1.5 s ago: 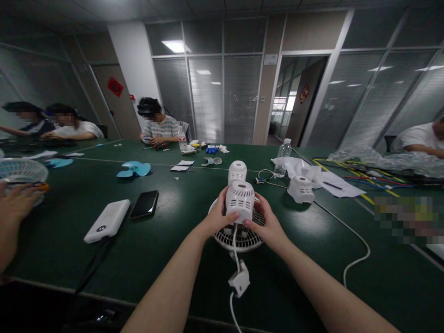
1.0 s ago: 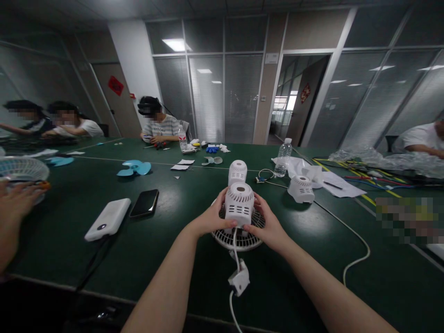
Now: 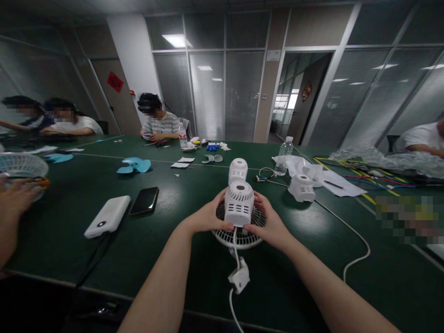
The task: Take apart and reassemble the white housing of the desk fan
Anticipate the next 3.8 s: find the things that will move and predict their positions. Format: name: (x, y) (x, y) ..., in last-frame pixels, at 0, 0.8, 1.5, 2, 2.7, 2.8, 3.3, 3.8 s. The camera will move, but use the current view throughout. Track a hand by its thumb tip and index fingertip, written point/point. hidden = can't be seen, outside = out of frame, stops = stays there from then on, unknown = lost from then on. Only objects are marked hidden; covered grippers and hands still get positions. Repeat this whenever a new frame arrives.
white fan bracket with power cord: (239, 277) (239, 277) (239, 277) (239, 277) (243, 271) stops

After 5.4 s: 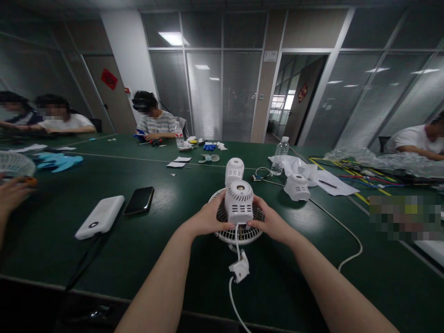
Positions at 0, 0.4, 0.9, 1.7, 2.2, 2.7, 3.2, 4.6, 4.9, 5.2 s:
white fan bracket with power cord: (239, 268) (239, 268) (239, 268) (239, 268) (251, 267) (269, 253) (271, 251) (260, 265) (258, 266) (251, 266)
left hand: (233, 227)/(229, 189) (232, 226)/(230, 190) (233, 226)/(231, 194) (232, 229)/(230, 195) (227, 214)/(226, 200) (227, 211)/(222, 205) (231, 215)/(228, 195) (227, 216)/(223, 208) (224, 210)/(220, 207) (218, 205)/(218, 205)
right hand: (249, 222)/(249, 194) (249, 222)/(249, 194) (248, 223)/(250, 193) (245, 223)/(247, 192) (245, 217)/(255, 191) (247, 218)/(251, 193) (250, 220)/(252, 192) (247, 216)/(250, 195) (263, 216)/(255, 218) (256, 224)/(247, 230)

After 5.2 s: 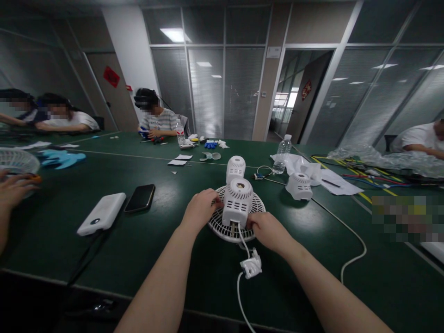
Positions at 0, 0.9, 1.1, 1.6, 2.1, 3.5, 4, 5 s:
white vented motor housing: (238, 201) (246, 200) (246, 198) (249, 201) (329, 222) (306, 159) (298, 180) (298, 180)
desk fan grille with motor: (235, 226) (235, 222) (234, 220) (235, 222) (305, 238) (323, 233) (323, 233) hidden
white fan bracket with power cord: (251, 265) (259, 262) (266, 259) (273, 263) (352, 309) (361, 297) (361, 297) hidden
left hand: (219, 203)/(219, 203) (229, 208)/(224, 210) (229, 205)/(226, 211) (204, 188)/(206, 197) (222, 208)/(219, 213) (222, 211)/(220, 214) (222, 209)/(220, 213) (228, 210)/(227, 208)
right hand: (257, 223)/(248, 229) (258, 204)/(263, 190) (246, 216)/(261, 188) (251, 223)/(263, 189) (323, 240)/(355, 216) (307, 169)/(325, 157) (295, 181)/(315, 175) unknown

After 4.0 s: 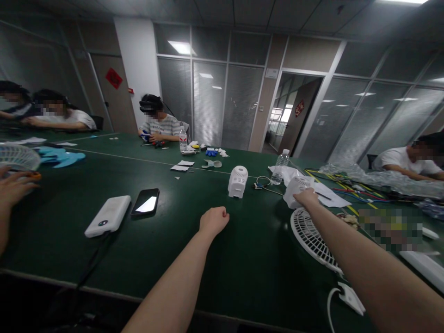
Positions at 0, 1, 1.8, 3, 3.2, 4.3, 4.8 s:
white vented motor housing: (240, 167) (240, 167) (240, 167) (261, 191) (260, 191) (247, 197) (247, 202)
desk fan grille with motor: (316, 239) hidden (242, 221) (246, 222) (245, 221) (246, 224) (246, 229)
white fan bracket with power cord: (351, 298) hidden (274, 254) stops
left hand: (228, 216)/(226, 220) (235, 216)/(233, 215) (228, 204)/(231, 196) (228, 207)/(231, 200) (227, 203)/(230, 195) (236, 202)/(237, 192) (245, 214)/(238, 192)

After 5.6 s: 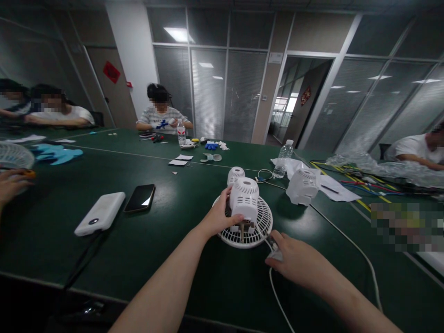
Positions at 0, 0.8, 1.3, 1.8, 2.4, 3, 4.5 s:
white fan bracket with power cord: (275, 255) (240, 277) (247, 279) (250, 279) (250, 279) (250, 279) (253, 268)
left hand: (243, 217)/(232, 186) (243, 219)/(232, 185) (244, 219)/(233, 185) (244, 220)/(234, 185) (244, 227)/(237, 190) (243, 231)/(237, 188) (240, 226)/(234, 187)
right hand: (270, 257)/(268, 238) (237, 272)/(237, 264) (250, 240)/(260, 252) (253, 218)/(257, 192) (252, 226)/(259, 195) (253, 228)/(260, 193) (250, 223)/(255, 191)

